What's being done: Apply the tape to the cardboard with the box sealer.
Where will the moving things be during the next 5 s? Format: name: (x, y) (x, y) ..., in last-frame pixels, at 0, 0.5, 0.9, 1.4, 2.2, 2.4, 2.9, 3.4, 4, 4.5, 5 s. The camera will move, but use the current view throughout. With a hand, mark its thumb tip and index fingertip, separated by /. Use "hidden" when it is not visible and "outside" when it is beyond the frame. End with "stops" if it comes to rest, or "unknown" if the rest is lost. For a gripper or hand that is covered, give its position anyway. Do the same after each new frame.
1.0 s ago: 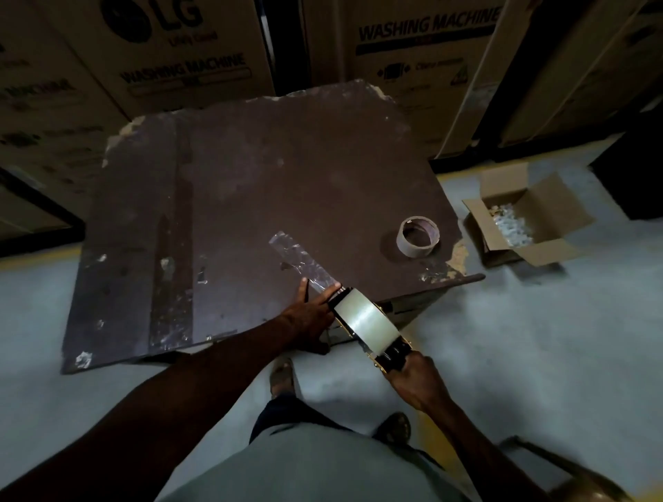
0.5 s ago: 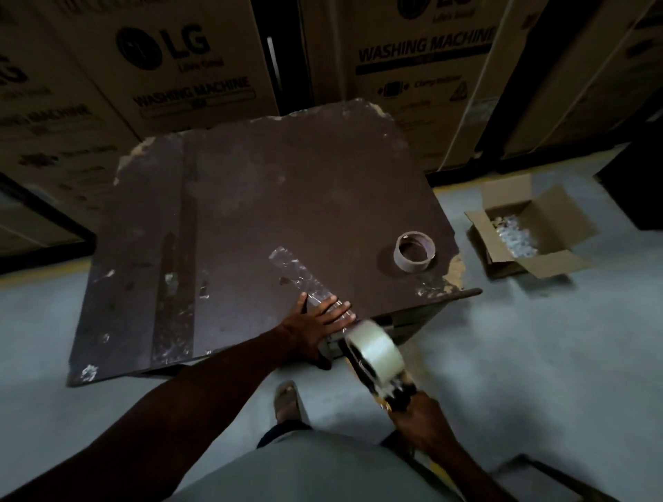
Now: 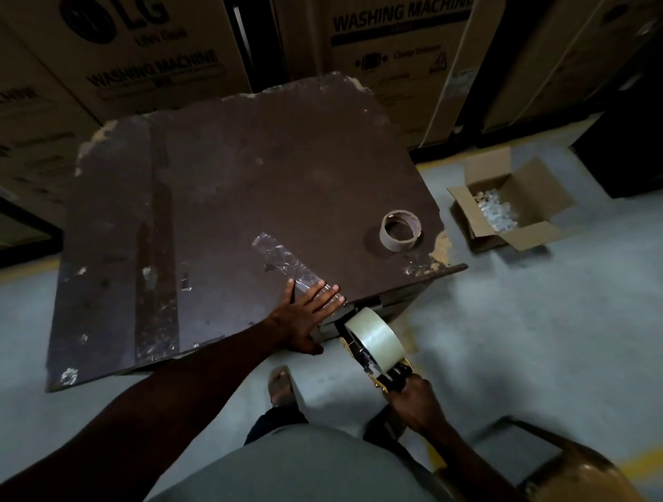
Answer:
yellow and black tape dispenser with clear tape roll: (377, 352) (376, 339) (362, 299) (320, 232) (313, 137) (298, 135) (287, 135) (276, 135) (277, 135) (278, 134) (278, 158)
left hand: (321, 351)/(339, 295) (319, 337)/(333, 296) (310, 319)/(317, 307) (269, 247)/(265, 225) (263, 129)/(263, 120) (248, 111)/(250, 106) (228, 96)/(230, 98) (227, 99)/(222, 109) (202, 83)/(223, 107) (184, 113)/(202, 114) (251, 201)/(247, 193)
right hand: (387, 394)/(392, 396) (384, 390)/(390, 397) (364, 359)/(367, 356) (315, 283)/(310, 279) (325, 177)/(321, 179) (313, 175)/(308, 176) unknown

